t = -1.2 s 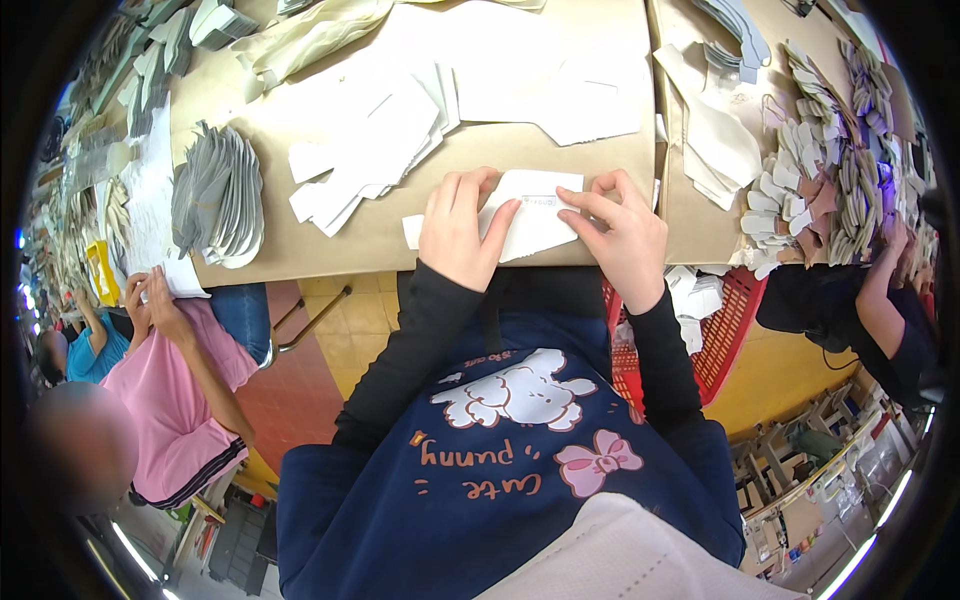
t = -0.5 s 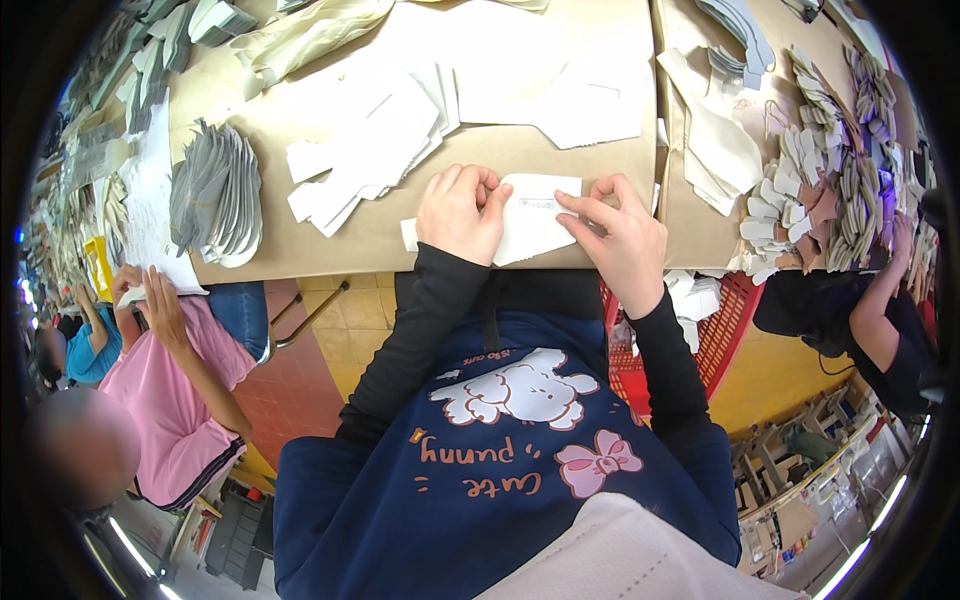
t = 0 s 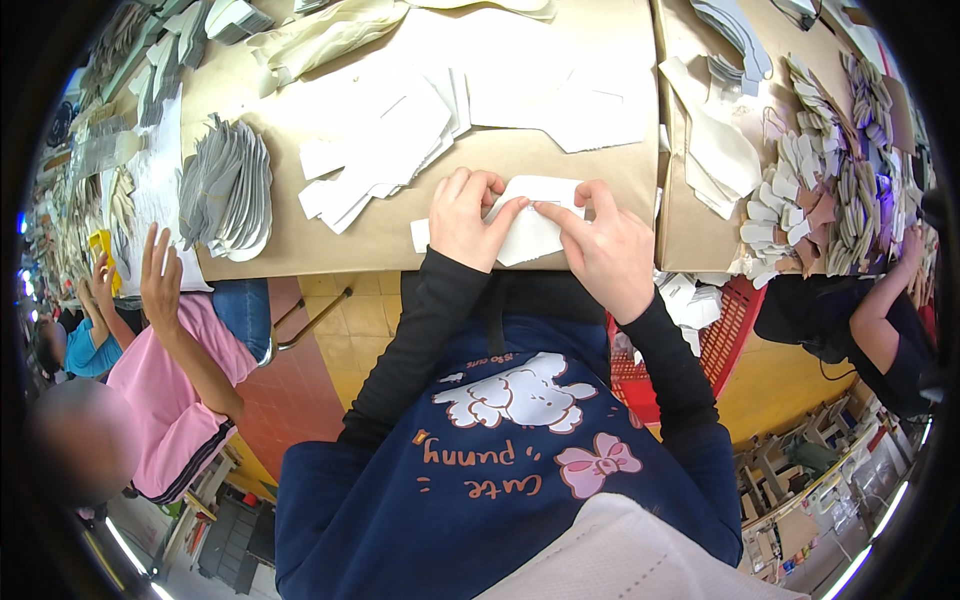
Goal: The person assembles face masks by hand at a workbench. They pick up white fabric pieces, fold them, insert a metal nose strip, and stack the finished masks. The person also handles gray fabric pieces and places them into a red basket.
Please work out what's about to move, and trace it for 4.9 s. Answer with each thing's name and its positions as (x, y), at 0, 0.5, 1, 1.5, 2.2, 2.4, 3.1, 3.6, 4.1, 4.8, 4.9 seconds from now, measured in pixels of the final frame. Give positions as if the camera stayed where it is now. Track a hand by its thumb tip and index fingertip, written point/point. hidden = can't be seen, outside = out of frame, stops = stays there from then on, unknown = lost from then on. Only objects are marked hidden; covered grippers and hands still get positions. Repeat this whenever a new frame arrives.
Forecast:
left hand: (513, 196)/(498, 195) (514, 199)/(509, 193) (525, 213)/(521, 195) (521, 211)/(520, 195) (522, 209)/(517, 172) (524, 207)/(516, 169) (523, 208)/(504, 184) (518, 210)/(522, 200) (507, 200)/(509, 189) (508, 235)/(517, 222) (504, 251)/(514, 245)
right hand: (571, 227)/(547, 207) (572, 227)/(550, 205) (560, 216)/(557, 194) (558, 226)/(549, 206) (575, 225)/(585, 190) (570, 220)/(586, 182) (571, 210)/(590, 214) (572, 218)/(560, 195) (568, 217)/(559, 197) (620, 216)/(616, 196) (634, 224)/(630, 209)

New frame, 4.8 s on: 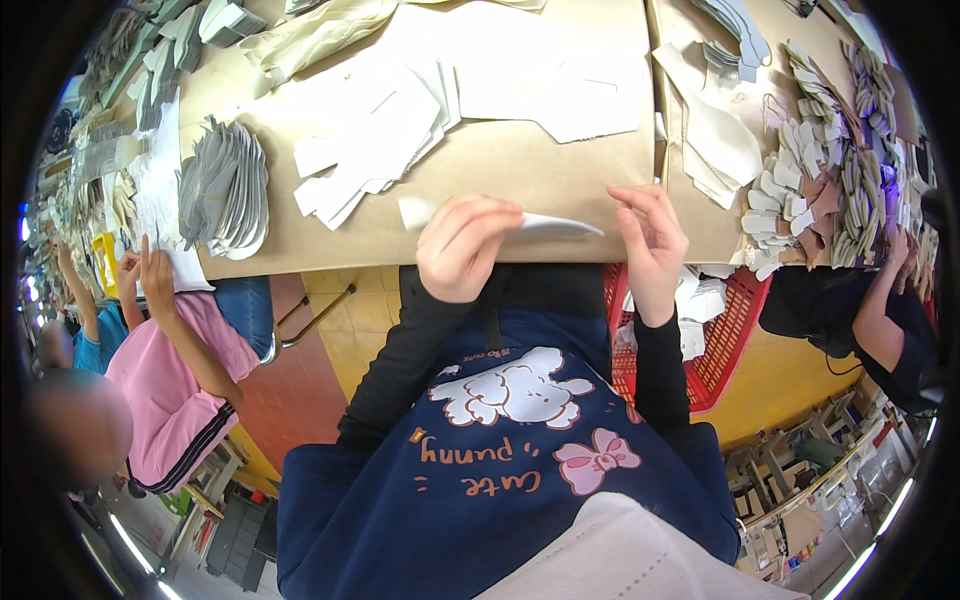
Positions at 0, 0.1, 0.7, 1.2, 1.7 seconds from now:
white fabric piece with gray back and small label: (525, 222) (523, 196) (510, 172) (514, 175) (522, 199)
left hand: (502, 228)/(510, 214) (498, 244)/(507, 238) (495, 224)/(509, 206) (509, 208)/(514, 158) (511, 203)/(508, 148)
right hand: (616, 207)/(611, 186) (630, 214)/(625, 199) (555, 218)/(546, 195) (539, 227)/(540, 218) (586, 228)/(586, 219)

